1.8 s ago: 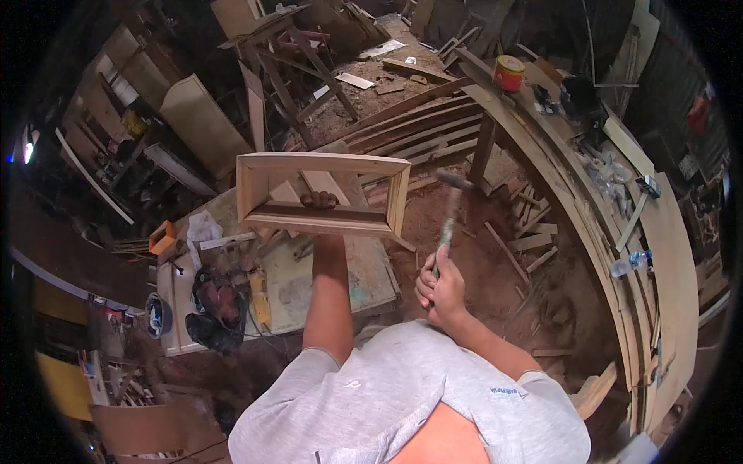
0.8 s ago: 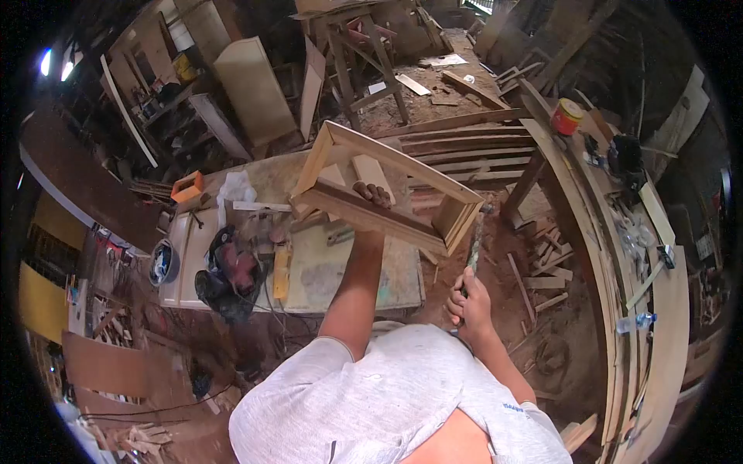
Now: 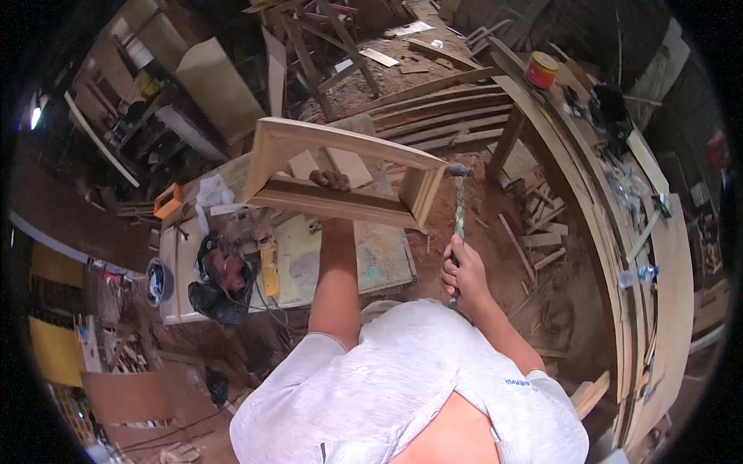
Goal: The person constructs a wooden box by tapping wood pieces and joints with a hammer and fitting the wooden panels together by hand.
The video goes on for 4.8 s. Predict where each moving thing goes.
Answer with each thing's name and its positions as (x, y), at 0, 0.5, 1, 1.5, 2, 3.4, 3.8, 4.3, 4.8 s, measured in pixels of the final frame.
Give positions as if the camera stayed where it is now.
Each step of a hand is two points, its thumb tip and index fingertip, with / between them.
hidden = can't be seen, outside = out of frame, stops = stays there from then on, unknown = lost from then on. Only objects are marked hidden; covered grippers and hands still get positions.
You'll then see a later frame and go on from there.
rectangular wooden box frame: (344, 174) (323, 175) (320, 181) (316, 183) (323, 184) (349, 200) (322, 192) (296, 204) (308, 188)
hammer: (460, 218) (469, 217) (462, 215) (463, 214) (462, 215) (463, 218) (472, 220) (464, 218) (460, 190)
left hand: (304, 188)/(323, 181) (293, 188)/(306, 184) (282, 197)/(301, 195) (262, 221)/(286, 190) (279, 206)/(308, 193) (281, 191)/(327, 197) (285, 197)/(296, 196) (278, 205)/(282, 210) (293, 201)/(297, 207)
right hand: (458, 235)/(449, 256) (464, 236)/(456, 255) (458, 236)/(451, 255) (459, 235)/(452, 255) (459, 237)/(453, 256) (457, 243)/(452, 260) (464, 245)/(458, 261) (458, 244)/(453, 260) (425, 240)/(425, 238)

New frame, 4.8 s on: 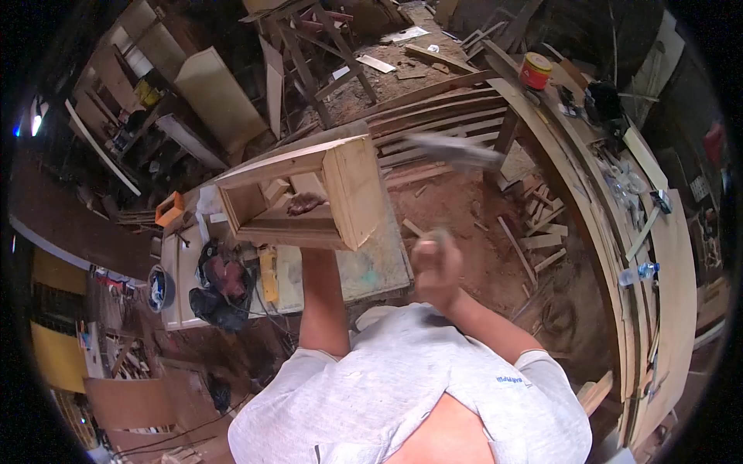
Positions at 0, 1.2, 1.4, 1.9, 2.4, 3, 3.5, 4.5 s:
rectangular wooden box frame: (302, 194) (304, 190) (296, 189) (288, 185) (280, 200) (313, 206) (336, 271) (331, 271)
hammer: (447, 191) (442, 172) (457, 164) (404, 182) (441, 195) (404, 185) (383, 230) (387, 261)
left hand: (288, 207)/(292, 213) (287, 200)/(292, 202) (283, 200)/(288, 201) (274, 208)/(277, 207) (258, 217)/(267, 210) (275, 235)/(292, 216) (298, 292)/(324, 283) (294, 267)/(287, 260)
right hand: (413, 242)/(414, 240) (416, 230)/(418, 236) (425, 225)/(423, 227) (409, 222)/(406, 235) (444, 219)/(433, 240) (387, 220)/(397, 216) (374, 264)/(382, 251) (396, 268)/(391, 279)

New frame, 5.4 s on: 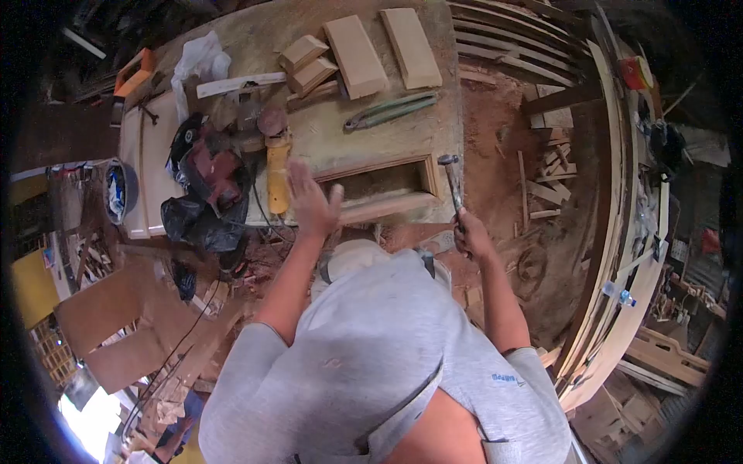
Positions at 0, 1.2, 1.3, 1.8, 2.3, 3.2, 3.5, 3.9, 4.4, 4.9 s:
rectangular wooden box frame: (374, 190) (372, 188) (370, 189) (372, 192) (373, 191) (371, 175) (354, 194) stops
hammer: (455, 193) (449, 178) (455, 182) (466, 180) (458, 182) (478, 189) (458, 190) (447, 185) (430, 203) (462, 180)
left hand: (343, 188)/(311, 161) (417, 195)/(385, 152) (416, 196)/(384, 150) (395, 222)/(384, 161) (400, 227)/(394, 188) (359, 156)/(358, 164) (368, 164)/(350, 178) (371, 164)/(350, 180) (371, 164)/(350, 176) (385, 161)/(371, 166)
right hand: (463, 208)/(455, 223) (454, 199)/(452, 214) (458, 200)/(457, 216) (465, 207)/(471, 205) (459, 204)/(464, 206) (479, 221)/(481, 219) (459, 228)/(466, 219) (442, 227)/(451, 216) (439, 236)/(452, 232) (466, 208)/(456, 223)

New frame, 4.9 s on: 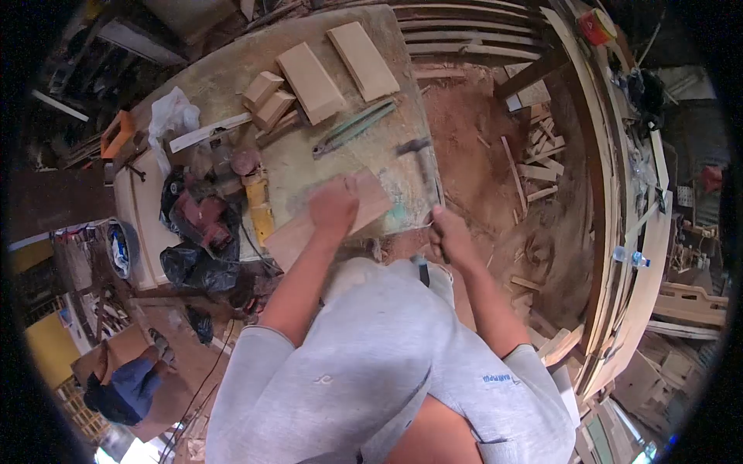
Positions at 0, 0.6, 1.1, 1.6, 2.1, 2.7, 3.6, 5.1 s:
rectangular wooden box frame: (327, 218) (332, 214) (331, 215) (327, 218) (326, 219) (342, 208) (344, 220) (329, 177)
hammer: (427, 180) (454, 197) (415, 181) (396, 201) (408, 212) (454, 215) (438, 204) (410, 169)
left hand: (349, 178)/(340, 185) (353, 172)/(344, 183) (353, 172)/(346, 184) (350, 175)/(344, 185) (348, 177)/(342, 189) (373, 232)/(357, 217) (384, 240)/(358, 183) (366, 221)/(302, 164)
right hand: (436, 206)/(431, 224) (446, 228)/(449, 237) (427, 204)/(426, 223) (420, 230)/(428, 224) (425, 242)/(432, 234) (454, 244)/(461, 245) (442, 223)/(436, 241) (306, 166)/(303, 99)

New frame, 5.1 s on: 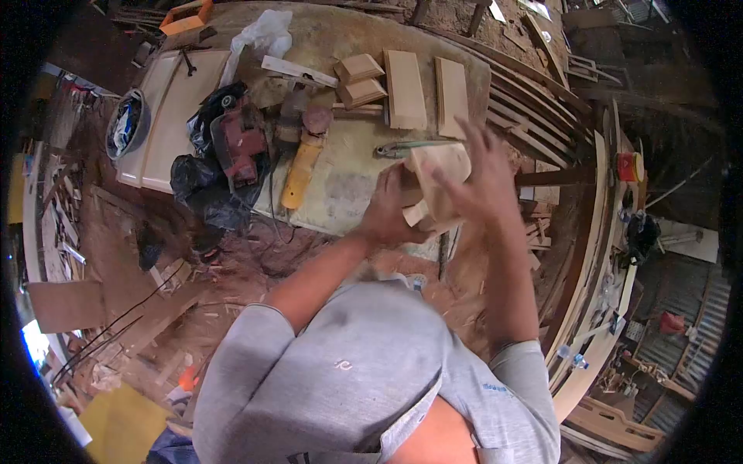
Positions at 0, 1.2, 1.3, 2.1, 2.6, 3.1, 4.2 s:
rectangular wooden box frame: (434, 186) (411, 199) (403, 200) (377, 219) stops
left hand: (427, 234)/(404, 160) (420, 235)/(402, 200) (417, 230)/(401, 196) (406, 238)/(412, 198) (325, 181)/(330, 175) (332, 183)/(328, 176) (322, 220)/(320, 205)
right hand: (437, 168)/(467, 119) (432, 179)/(429, 160) (423, 174)/(424, 159) (434, 211)/(440, 198) (437, 213)/(437, 202) (439, 215)/(442, 202) (431, 251)/(435, 239)

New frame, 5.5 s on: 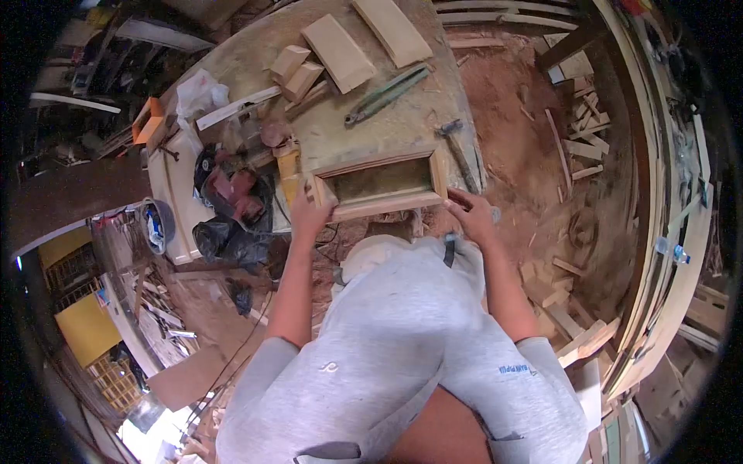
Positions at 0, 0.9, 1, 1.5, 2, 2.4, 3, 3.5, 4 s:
rectangular wooden box frame: (378, 183) (380, 185) (380, 185) (380, 185) (380, 185) (380, 185) (379, 183) (366, 166) (386, 117)
left hand: (330, 198)/(310, 183) (329, 184)/(307, 168) (330, 185)/(306, 169) (328, 183)/(307, 168) (317, 210)/(305, 210) (352, 266)/(344, 264) (324, 215)/(320, 214) (304, 193)/(304, 200) (305, 114)/(302, 114)
right hand: (446, 204)/(449, 190) (461, 382)/(423, 365) (445, 381)/(407, 364) (472, 409)/(445, 394) (582, 426)/(579, 417) (482, 231)/(476, 210) (397, 215)/(388, 195) (390, 199)/(379, 191) (414, 159)/(407, 140)

